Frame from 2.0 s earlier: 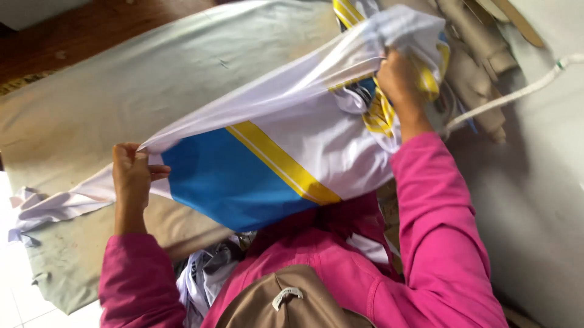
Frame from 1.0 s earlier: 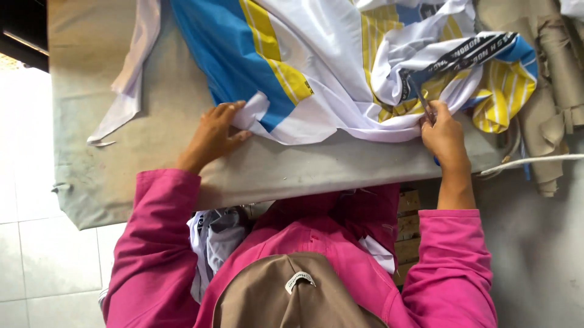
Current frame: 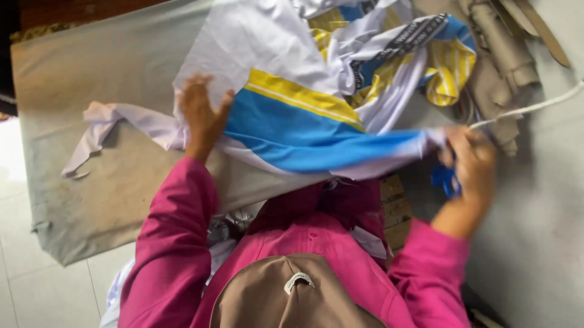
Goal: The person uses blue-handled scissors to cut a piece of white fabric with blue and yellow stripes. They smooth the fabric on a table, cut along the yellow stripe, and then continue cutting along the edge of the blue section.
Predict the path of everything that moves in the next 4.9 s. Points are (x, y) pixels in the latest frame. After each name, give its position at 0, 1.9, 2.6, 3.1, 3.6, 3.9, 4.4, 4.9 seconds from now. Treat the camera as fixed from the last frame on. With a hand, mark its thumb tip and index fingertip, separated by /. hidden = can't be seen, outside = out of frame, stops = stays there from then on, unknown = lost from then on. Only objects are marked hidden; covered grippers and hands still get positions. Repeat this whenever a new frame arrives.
white fabric with blue and yellow stripes: (292, 96) (179, 25) (195, 57) (200, 60) (202, 110) (201, 120) (199, 146) (200, 144)
blue-handled scissors: (447, 169) outside (433, 65) (323, 42) (372, 153) (341, 147) (358, 202) (343, 153)
small white fabric scrap: hidden (320, 80) (448, 10) (449, 32) stops
left hand: (233, 97)/(210, 78) (61, 98)/(73, 98) (188, 172)/(147, 158) (146, 185)/(135, 174) (43, 248)/(47, 230) (108, 180)/(75, 178) (84, 221)/(79, 216) (218, 99)/(217, 90)
right hand: (452, 134)/(447, 144) outside (449, 24)/(452, 16) (321, 18)/(319, 22) (359, 145)/(357, 156) (334, 147)/(345, 141) (351, 200)/(356, 207) (338, 145)/(345, 158)

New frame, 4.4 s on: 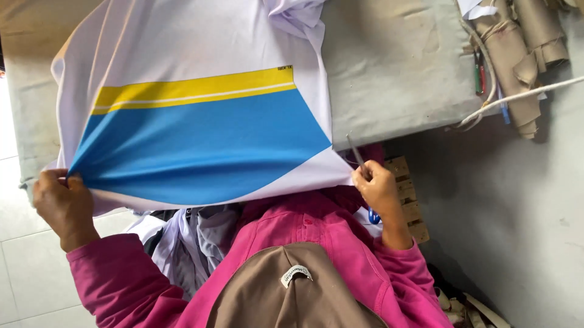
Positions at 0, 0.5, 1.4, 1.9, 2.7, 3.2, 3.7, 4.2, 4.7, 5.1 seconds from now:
white fabric with blue and yellow stripes: (196, 105) (196, 104) (195, 92) (198, 81) (217, 63) (216, 63) (200, 78) (195, 88) (190, 86) (191, 82)
blue-handled scissors: (363, 175) (352, 121) (327, 100) (326, 96) (325, 97) (327, 99) (328, 98) (396, 78) stops
left hand: (71, 180)/(66, 174) (219, 55)/(218, 44) (198, 31)/(196, 30) (213, 45)/(206, 33) (215, 52)/(207, 37) (218, 60)/(212, 42) (212, 53)/(208, 42) (206, 33)/(189, 19) (196, 20)/(193, 20) (181, 3)/outside
right hand: (356, 173)/(360, 180) (347, 113)/(353, 128) (325, 103)/(331, 95) (321, 98)/(332, 91) (319, 101)/(331, 93) (320, 103)/(332, 96) (331, 106)/(334, 99) (346, 44)/(360, 42) (290, 30)/(306, 20) outside

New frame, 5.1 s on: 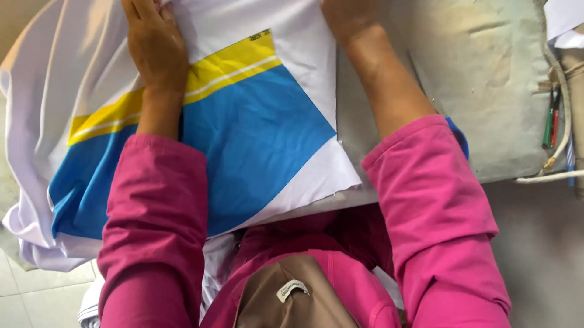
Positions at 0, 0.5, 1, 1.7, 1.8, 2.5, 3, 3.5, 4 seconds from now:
white fabric with blue and yellow stripes: (182, 105) (183, 115) (184, 120) (179, 132) (176, 125) (174, 118) (170, 127) (174, 123) (174, 123)
blue-handled scissors: (438, 114) (438, 114) (438, 114) (438, 114) (438, 114) (447, 135) (361, 226) (368, 228) (352, 218)
left hand: (165, 9)/outside (246, 188)/(239, 172) (58, 177)/(54, 189) (285, 75)/(280, 42) (283, 73)/(279, 39) (196, 45)/(181, 31) (294, 101)/(288, 63) (245, 64)/(229, 39) (244, 63)/(229, 37)
right hand: outside (346, 196)/(358, 172) (352, 204)/(350, 202) (335, 183)/(342, 185) (363, 175)/(364, 173) (448, 167)/(457, 161) (370, 259)/(365, 249) (376, 258)/(370, 256) (352, 246)/(355, 247)

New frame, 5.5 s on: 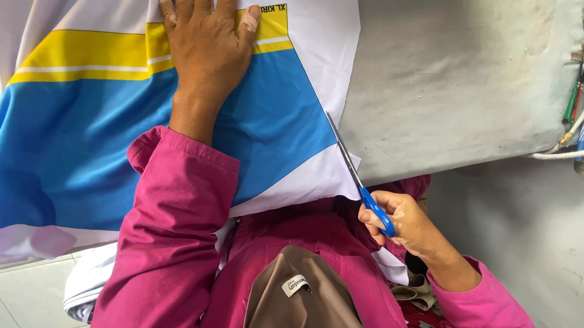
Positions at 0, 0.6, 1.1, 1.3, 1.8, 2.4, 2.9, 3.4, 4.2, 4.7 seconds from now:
blue-handled scissors: (362, 187) (355, 172) (354, 172) (353, 164) (348, 158) (339, 147) (336, 143) (335, 139) (335, 126) (336, 122)
right hand: (360, 216)/(367, 221) (352, 201)/(362, 209) (352, 203)/(362, 207) (352, 194)/(358, 201) (346, 189)/(358, 198) (340, 175)/(350, 187) (338, 171)/(346, 181) (335, 168)/(347, 178) (326, 153)/(336, 163) (325, 144)/(334, 158)

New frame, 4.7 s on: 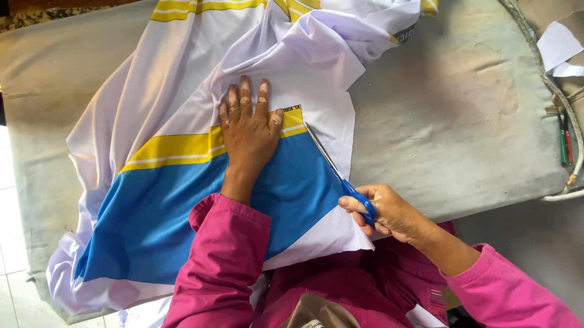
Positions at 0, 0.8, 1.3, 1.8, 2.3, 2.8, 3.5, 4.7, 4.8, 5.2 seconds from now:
white fabric with blue and yellow stripes: (224, 146) (224, 146) (224, 146) (224, 146) (224, 146) (224, 146) (224, 146) (229, 146) (236, 145) (240, 150)
blue-handled scissors: (343, 180) (321, 175) (311, 175) (304, 172) (299, 171) (299, 171) (299, 163) (526, 138) stops
left hand: (279, 111)/(264, 81) (279, 111)/(264, 81) (279, 111)/(263, 82) (283, 114)/(264, 83) (283, 113)/(264, 83) (283, 113)/(262, 82) (283, 114)/(263, 83) (325, 153)/(314, 152) (334, 171)/(326, 172) (229, 157)/(214, 151)
right hand: (338, 199)/(349, 211) (322, 188)/(323, 206) (310, 185)/(309, 202) (305, 183)/(303, 201) (297, 181)/(295, 200) (296, 182)/(294, 200) (298, 175)/(295, 193) (471, 115)/(473, 114) (416, 102)/(420, 101) (354, 63)/(351, 60)

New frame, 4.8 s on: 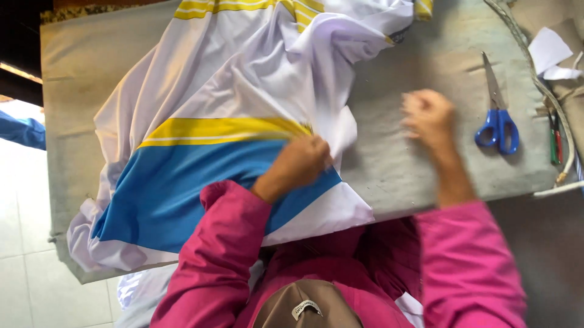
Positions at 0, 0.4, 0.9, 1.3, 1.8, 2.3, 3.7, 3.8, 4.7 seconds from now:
white fabric with blue and yellow stripes: (242, 132) (247, 138) (324, 97) (361, 73) (344, 74) (338, 103) (340, 117) (339, 113) (343, 119)
left hand: (330, 159)/(322, 159) (234, 141)/(221, 134) outside (274, 43)/(249, 19) (251, 88)/(243, 87) (246, 156)/(248, 143) (353, 101)/(354, 95) (341, 92)/(341, 73) (346, 93)/(329, 59)
right hand: (409, 98)/(414, 98) (353, 62)/(351, 59) (516, 85)/(516, 86) (467, 139)/(467, 127) (395, 145)/(392, 141) (387, 167)/(385, 166) (354, 148)/(353, 130) (372, 138)/(374, 117) (408, 181)/(414, 173)

